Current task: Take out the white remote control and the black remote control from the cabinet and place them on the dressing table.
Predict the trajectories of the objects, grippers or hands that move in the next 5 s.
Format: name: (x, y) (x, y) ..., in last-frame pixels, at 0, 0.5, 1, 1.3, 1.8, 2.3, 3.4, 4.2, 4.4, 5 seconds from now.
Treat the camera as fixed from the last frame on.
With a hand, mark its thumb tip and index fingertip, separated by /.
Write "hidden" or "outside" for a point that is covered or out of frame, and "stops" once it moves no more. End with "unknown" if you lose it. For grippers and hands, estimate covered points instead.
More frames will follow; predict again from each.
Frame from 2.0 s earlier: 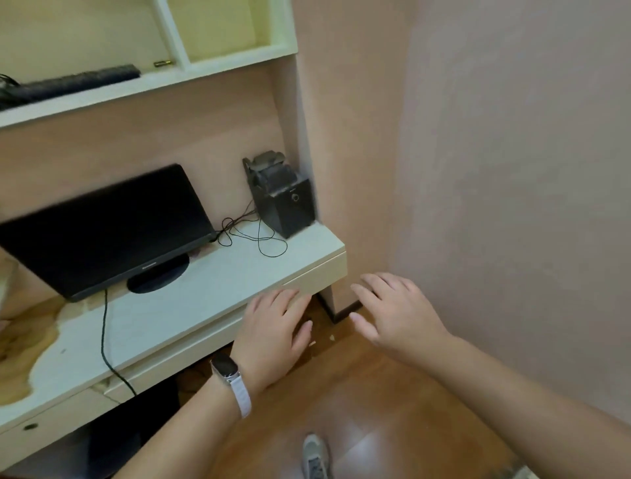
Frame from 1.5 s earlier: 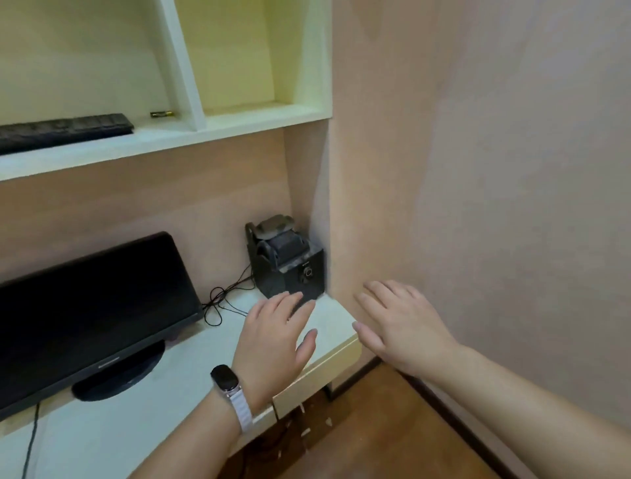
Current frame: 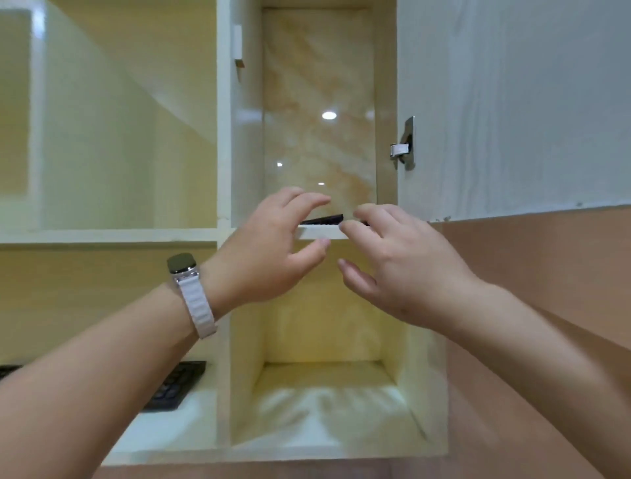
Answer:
flat white rectangular device: hidden hidden hidden hidden (289, 199) (249, 213) outside hidden hidden hidden
rounded black remote with red power button: hidden hidden hidden (360, 220) (361, 211) (380, 238) outside hidden hidden hidden
left hand: (329, 238)/(329, 201) (299, 222)/(293, 212) (293, 203)/(286, 203) (292, 181)/(290, 184) (279, 188)/(265, 194) (232, 246)/(235, 217) outside unknown
right hand: (342, 262)/(358, 240) (316, 244)/(343, 222) (327, 237)/(348, 219) (344, 224)/(331, 202) (395, 230)/(387, 223) (386, 276)/(385, 247) outside unknown

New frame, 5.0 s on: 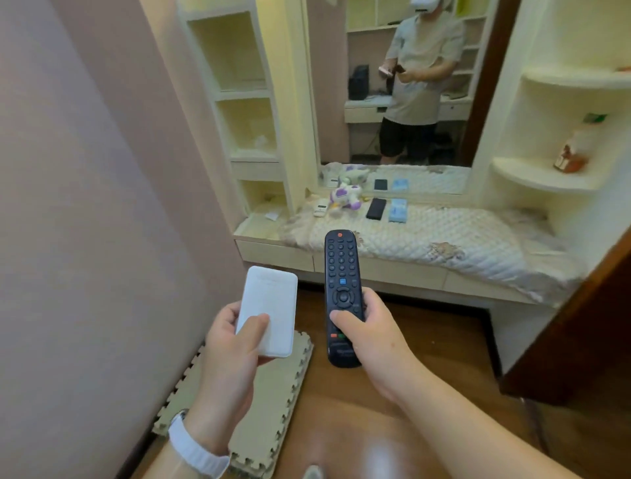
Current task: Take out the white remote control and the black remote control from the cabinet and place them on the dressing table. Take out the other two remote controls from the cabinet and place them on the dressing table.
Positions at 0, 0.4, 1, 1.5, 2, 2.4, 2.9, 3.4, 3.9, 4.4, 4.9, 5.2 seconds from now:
flat white rectangular device: (268, 311) (306, 248) (352, 218) (405, 186) (422, 193) (420, 206) (421, 209) (423, 209) (424, 210) (424, 210) hidden hidden
rounded black remote with red power button: (343, 298) (377, 247) (419, 224) (465, 205) (477, 219) (461, 219) (444, 219) (440, 222) (442, 216) (442, 216) hidden hidden
left hand: (261, 317)/(261, 305) (300, 247)/(299, 240) (349, 215)/(348, 210) (404, 185)/(403, 181) (421, 193)/(421, 188) (419, 203)/(417, 201) (421, 205)/(418, 205) (426, 210)/(416, 208) (420, 200)/(411, 199) (369, 217)/(360, 213) (285, 301)/(268, 295) (238, 363)/(214, 364)
right hand: (331, 311)/(333, 293) (352, 244)/(358, 234) (400, 215)/(403, 207) (459, 196)/(460, 191) (471, 207)/(472, 205) (453, 207)/(457, 207) (440, 208)/(442, 207) (441, 210)/(445, 213) (434, 199)/(433, 202) (383, 214)/(374, 211) (300, 277)/(285, 272) (252, 328)/(231, 324)

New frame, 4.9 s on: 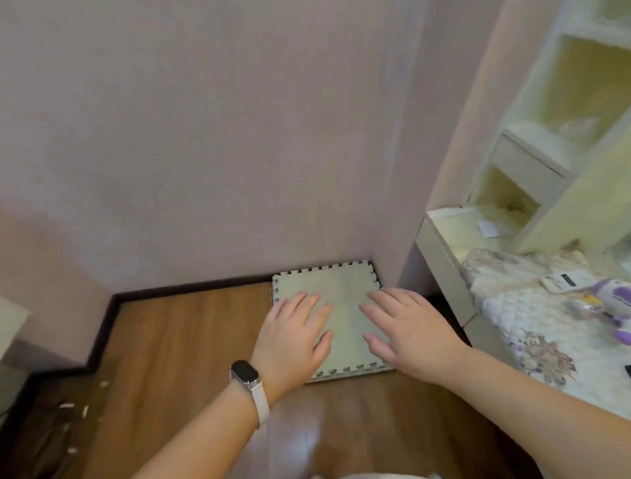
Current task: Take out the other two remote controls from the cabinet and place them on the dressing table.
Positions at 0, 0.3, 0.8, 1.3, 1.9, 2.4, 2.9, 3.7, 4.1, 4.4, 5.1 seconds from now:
left hand: (326, 334)/(325, 309) (219, 335)/(215, 311) (103, 295)/(93, 279) outside outside outside outside unknown
right hand: (366, 334)/(367, 308) (262, 323)/(264, 297) (144, 272)/(141, 255) (27, 237)/(20, 225) outside outside outside unknown

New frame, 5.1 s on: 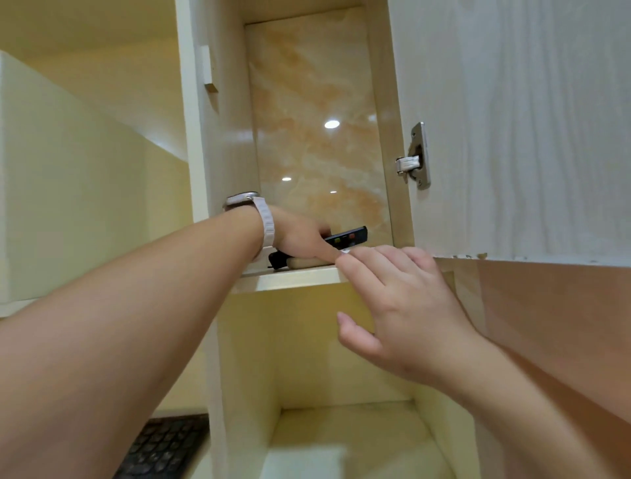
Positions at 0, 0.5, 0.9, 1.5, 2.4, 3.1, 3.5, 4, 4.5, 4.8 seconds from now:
slim black remote with four coloured buttons: (321, 246) (316, 252) (310, 240) (246, 267) outside hidden hidden hidden hidden hidden
white remote with exposed batteries: (314, 261) (325, 256) (335, 253) (336, 278) outside hidden hidden hidden hidden hidden
left hand: (347, 258)/(325, 253) (351, 254)/(329, 254) (329, 239)/(322, 246) (268, 257)/(275, 256) outside unknown
right hand: (341, 319)/(347, 275) (324, 285)/(338, 252) (325, 274)/(349, 255) (363, 307)/(372, 291) outside unknown

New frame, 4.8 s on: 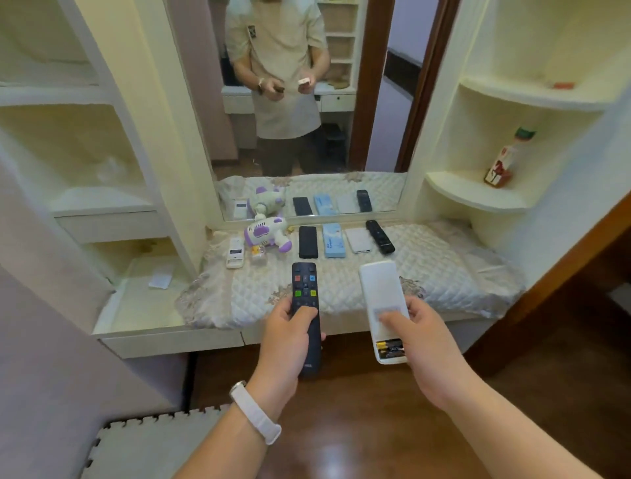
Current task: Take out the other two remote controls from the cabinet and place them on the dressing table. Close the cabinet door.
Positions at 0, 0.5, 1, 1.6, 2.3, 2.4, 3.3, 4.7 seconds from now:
slim black remote with four coloured buttons: (306, 317) (385, 255) (424, 227) (410, 219) (405, 217) (405, 217) (419, 209) hidden
white remote with exposed batteries: (386, 312) (436, 252) (463, 224) (434, 221) (416, 223) (417, 222) (431, 207) hidden
left hand: (311, 305)/(315, 297) (378, 258)/(381, 256) (412, 237)/(410, 236) (405, 226)/(405, 226) (405, 233)/(406, 226) (407, 232)/(404, 228) (381, 247)/(365, 246) unknown
right hand: (381, 312)/(378, 303) (425, 264)/(423, 260) (448, 240)/(446, 238) (430, 232)/(430, 232) (416, 233)/(417, 233) (418, 234)/(419, 234) (392, 227)/(382, 229) outside

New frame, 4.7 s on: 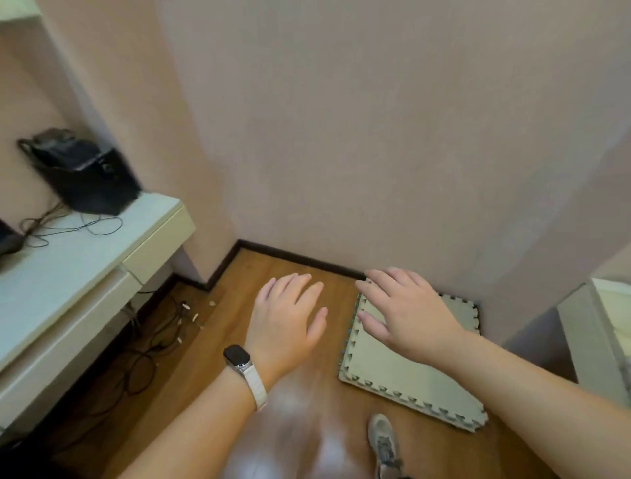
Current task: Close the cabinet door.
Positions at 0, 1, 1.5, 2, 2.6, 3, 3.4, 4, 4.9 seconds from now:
left hand: (320, 311)/(316, 289) (205, 201)/(195, 191) (111, 157)/(103, 147) (88, 121)/(78, 111) (37, 25)/(19, 11) outside outside outside outside
right hand: (362, 312)/(365, 288) (232, 193)/(228, 184) (137, 140)/(141, 133) (111, 108)/(113, 103) (74, 23)/(65, 13) outside outside outside outside

